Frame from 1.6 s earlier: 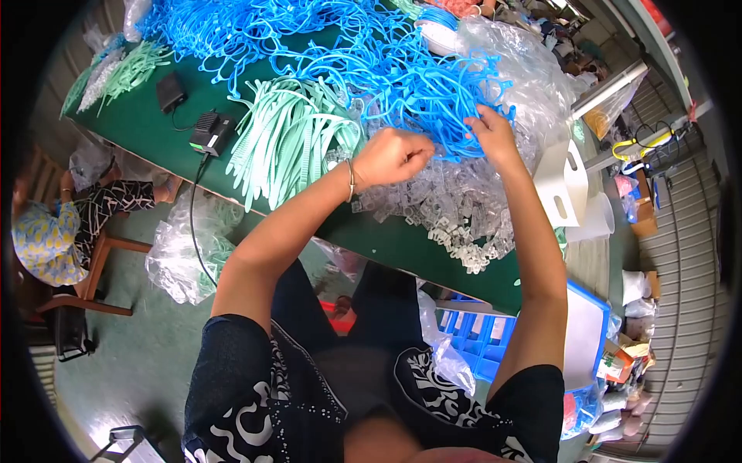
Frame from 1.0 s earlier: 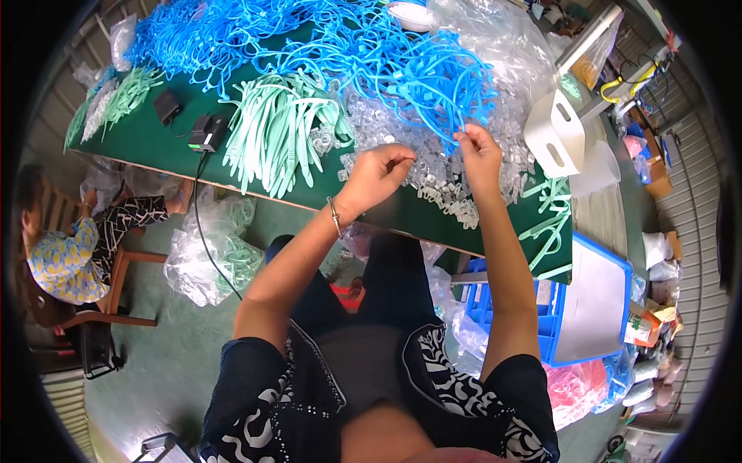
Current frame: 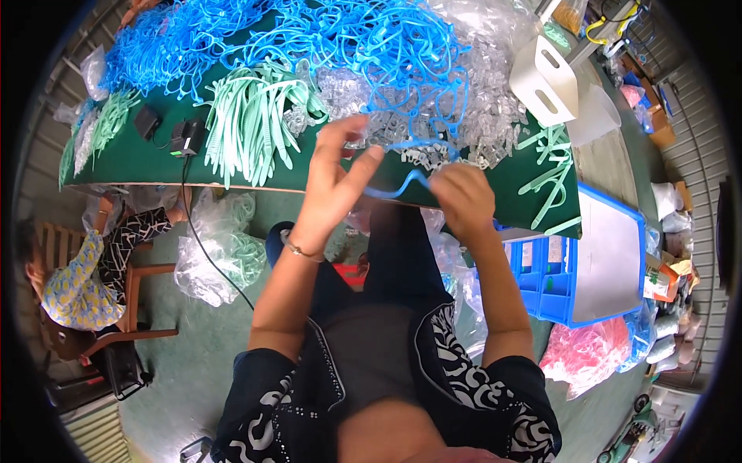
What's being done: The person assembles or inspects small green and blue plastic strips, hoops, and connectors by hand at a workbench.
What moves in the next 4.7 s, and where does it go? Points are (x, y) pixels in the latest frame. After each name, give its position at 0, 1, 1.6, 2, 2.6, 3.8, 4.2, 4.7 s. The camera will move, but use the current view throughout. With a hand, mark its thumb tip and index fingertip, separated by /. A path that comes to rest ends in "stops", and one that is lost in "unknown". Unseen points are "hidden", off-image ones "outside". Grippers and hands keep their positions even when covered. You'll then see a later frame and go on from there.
blue goggle frame: (406, 166) (419, 252) (404, 229) (374, 231) (368, 227) (412, 268) (411, 279) (414, 299)
mint green strap: (545, 208) (533, 189) (414, 238) (420, 304) (414, 283) (399, 287) (428, 254) (478, 242)
left hand: (372, 145)/(358, 120) (409, 233)/(419, 232) (397, 233)/(404, 220) (403, 248)/(405, 227) (401, 248)/(406, 231) (406, 263)/(410, 263) (411, 267)/(415, 269) (417, 282)/(422, 281)
right hand: (438, 189)/(435, 181) (533, 190)/(533, 185) (425, 244)/(420, 236) (416, 240)/(411, 241) (415, 240)/(406, 242) (438, 244)/(430, 242) (446, 231)/(444, 226) (513, 203)/(500, 208)

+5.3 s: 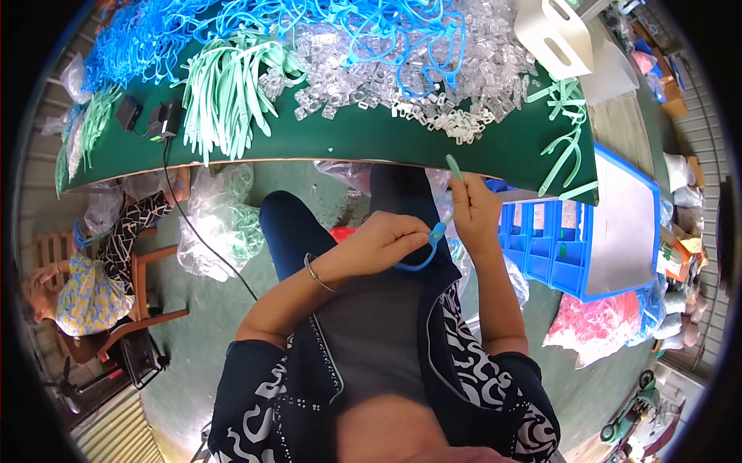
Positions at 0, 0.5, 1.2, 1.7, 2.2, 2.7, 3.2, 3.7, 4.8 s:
blue goggle frame: (417, 255) (396, 203) (387, 198) (372, 211) (371, 204) (371, 211) (374, 210) (390, 212) (380, 221)
mint green strap: (456, 179) (450, 159) (425, 173) (422, 189) (400, 175) (399, 182) (402, 169) (394, 186) (382, 197)
small white strap loop: hidden hidden (406, 157) (406, 182) (411, 179) (408, 183) hidden hidden hidden
clear plastic buckle: hidden hidden hidden hidden hidden (321, 108) (351, 125) (369, 174) (355, 186)
left hand: (425, 241)/(426, 240) (396, 121)/(389, 117) (405, 160)/(403, 155) (402, 182)/(404, 183) (347, 141)/(345, 139) (320, 108)/(315, 94) (328, 131)/(334, 126) (352, 165)/(372, 177) (341, 173)/(354, 192)
right hand: (453, 180)/(450, 178) (452, 165)/(441, 165) (425, 172)/(425, 173) (411, 192)/(413, 186) (404, 183)/(408, 172) (399, 189)/(402, 178) (409, 183)/(410, 170) (397, 201)/(396, 185) (386, 208)/(383, 193)

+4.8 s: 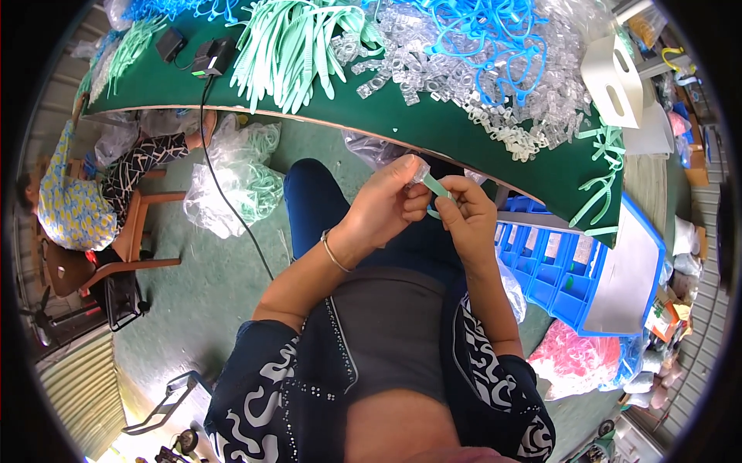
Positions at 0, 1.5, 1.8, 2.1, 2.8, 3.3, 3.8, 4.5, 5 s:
blue goggle frame: (431, 212) hidden hidden (391, 221) (415, 182) (398, 231) (418, 189) (413, 176) (401, 222)
mint green strap: (438, 189) (430, 196) (429, 200) (428, 207) (424, 207) (425, 208) (421, 206) (417, 206) (428, 198)
clear plastic buckle: (420, 171) (417, 206) (407, 213) (405, 221) (409, 226) (409, 225) (399, 223) (395, 208) (405, 198)
left hand: (409, 154)/(416, 176) (422, 191)/(426, 189) (417, 185)/(419, 193) (412, 201)/(409, 206) (410, 206)/(420, 211) (411, 208)/(420, 212) (412, 208)/(420, 209) (424, 214)/(421, 198) (400, 189)/(409, 197)
right hand: (441, 200)/(440, 185) (436, 202)/(434, 194) (422, 211)/(426, 195) (421, 213)/(424, 199) (420, 214)/(426, 200) (422, 214)/(425, 202) (428, 206)/(438, 190) (433, 200)/(434, 207) (446, 193)/(444, 200)

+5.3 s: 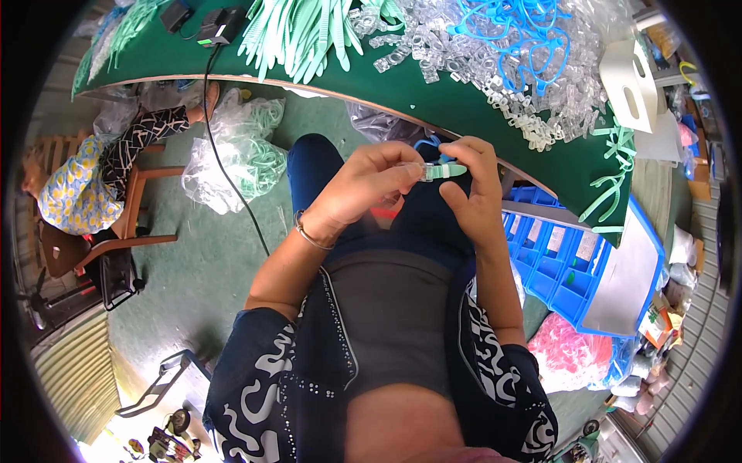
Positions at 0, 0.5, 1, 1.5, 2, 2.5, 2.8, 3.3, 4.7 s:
blue goggle frame: (431, 148) (411, 195) (422, 182) (374, 188) (392, 177) (391, 178) (357, 140) (375, 132) (379, 158)
mint green strap: (448, 171) (443, 165) (377, 187) (369, 185) (374, 194) (372, 194) (362, 175) (343, 138) (347, 148)
clear plastic buckle: (424, 172) (419, 152) hidden hidden hidden hidden hidden hidden hidden
clear plastic buckle: hidden (390, 142) (368, 141) (351, 141) (361, 139) (355, 141) (313, 134) (361, 154) (407, 187)
mint green strap: hidden hidden hidden hidden hidden (341, 50) (371, 110) (411, 186) (434, 192)
left hand: (416, 168)/(421, 173) (398, 140)/(403, 141) (355, 133)/(370, 126) (371, 149)/(382, 140) (380, 150)/(398, 136) (377, 148)/(396, 138) (334, 128)/(348, 121) (383, 150)/(388, 132) (413, 178)/(419, 159)
right hand: (442, 177)/(451, 155) (433, 173)/(440, 158) (399, 187)/(411, 178) (344, 81)/(332, 73) (340, 38)/(326, 37) (340, 36)/(329, 32) (381, 81)/(379, 62) (411, 143)/(406, 140) (431, 164)/(423, 166)

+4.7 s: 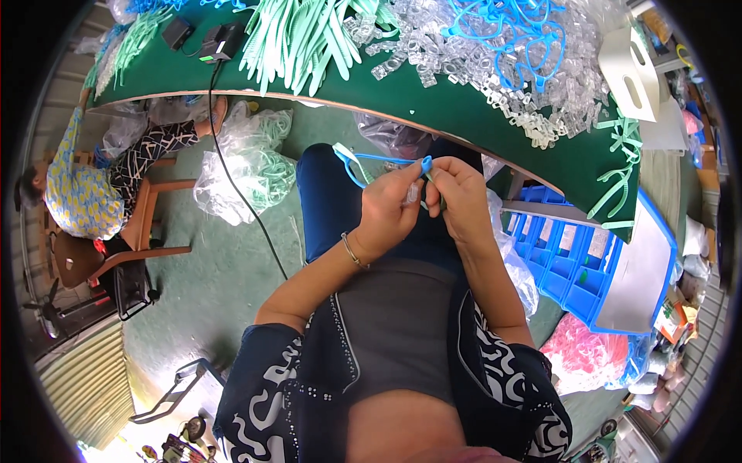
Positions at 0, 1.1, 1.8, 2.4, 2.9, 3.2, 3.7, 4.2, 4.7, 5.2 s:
blue goggle frame: (383, 166) (438, 206) (437, 220) (438, 193) (421, 192) (461, 167) (455, 181) (446, 193) (452, 212) (447, 216)
mint green strap: (350, 157) (408, 167) (405, 177) (403, 184) hidden hidden hidden hidden hidden hidden
clear plastic buckle: (412, 193) (407, 186) (429, 190) (446, 97) (445, 102) (445, 105) (440, 141) (424, 133) (446, 156) (445, 167)
mint green strap: (438, 197) (451, 181) (466, 161) (496, 162) (493, 162) (490, 152) (474, 168) (471, 168) (464, 156) (454, 180)
small white strap loop: hidden hidden hidden hidden hidden (476, 129) (470, 163) (477, 172) (472, 170) hidden
left hand: (417, 184)/(421, 164) (429, 202)/(434, 200) (445, 206)/(442, 210) (446, 100)/(451, 88) (450, 81)/(451, 76) (472, 128)/(472, 127) (465, 160)/(461, 160) (444, 145)/(449, 143) (437, 153)/(447, 166) (431, 154)/(432, 183)
right hand: (434, 169)/(426, 172) (471, 171)/(460, 173) (473, 164)/(467, 169) (499, 161)/(494, 162) (496, 161)/(491, 162) (494, 160)/(495, 159) (470, 172)/(476, 166) (468, 174)/(475, 164) (473, 170)/(466, 159) (456, 188)/(452, 171)

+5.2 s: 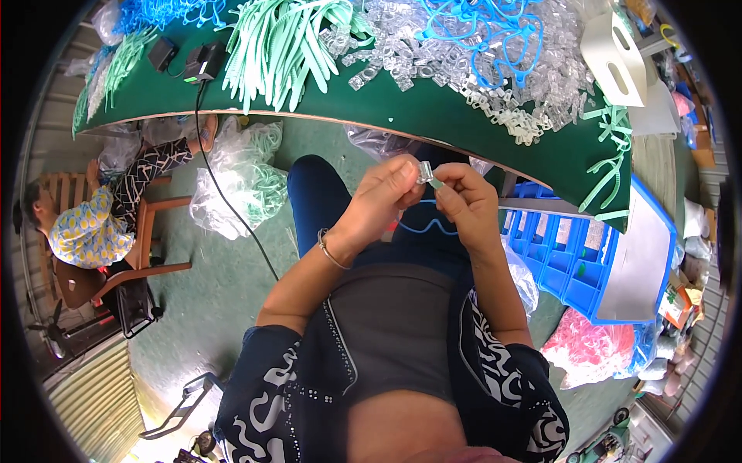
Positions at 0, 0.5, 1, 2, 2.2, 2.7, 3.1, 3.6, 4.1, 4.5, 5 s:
blue goggle frame: (431, 220) (429, 200) (416, 214) (425, 221) (418, 226) hidden hidden hidden hidden (420, 154) (428, 222)
clear plastic buckle: (424, 172) (414, 177) (412, 188) (409, 213) (410, 214) (411, 215) (411, 214) (406, 205) (409, 206) (404, 205) (398, 205)
mint green strap: (436, 184) (437, 180) (434, 187) (424, 197) (426, 198) (426, 200) (431, 196) (430, 190) (433, 192) (430, 185) (416, 205)
left hand: (409, 161)/(413, 189) (425, 179)/(424, 180) (415, 175)/(424, 177) (406, 188)/(406, 194) (408, 188)/(406, 196) (409, 195)/(406, 201) (413, 190)/(413, 196) (411, 187)/(409, 191) (414, 188)/(411, 192) (423, 188)/(423, 177) (427, 211)/(424, 196)
right hand: (438, 191)/(433, 175) (449, 180)/(449, 178) (424, 197)/(426, 179) (426, 200)/(425, 187) (426, 201)/(427, 190) (426, 202)/(429, 191) (427, 200)/(429, 187) (427, 195)/(431, 182) (423, 200)/(427, 185) (435, 188)/(437, 189) (434, 200)/(435, 215)

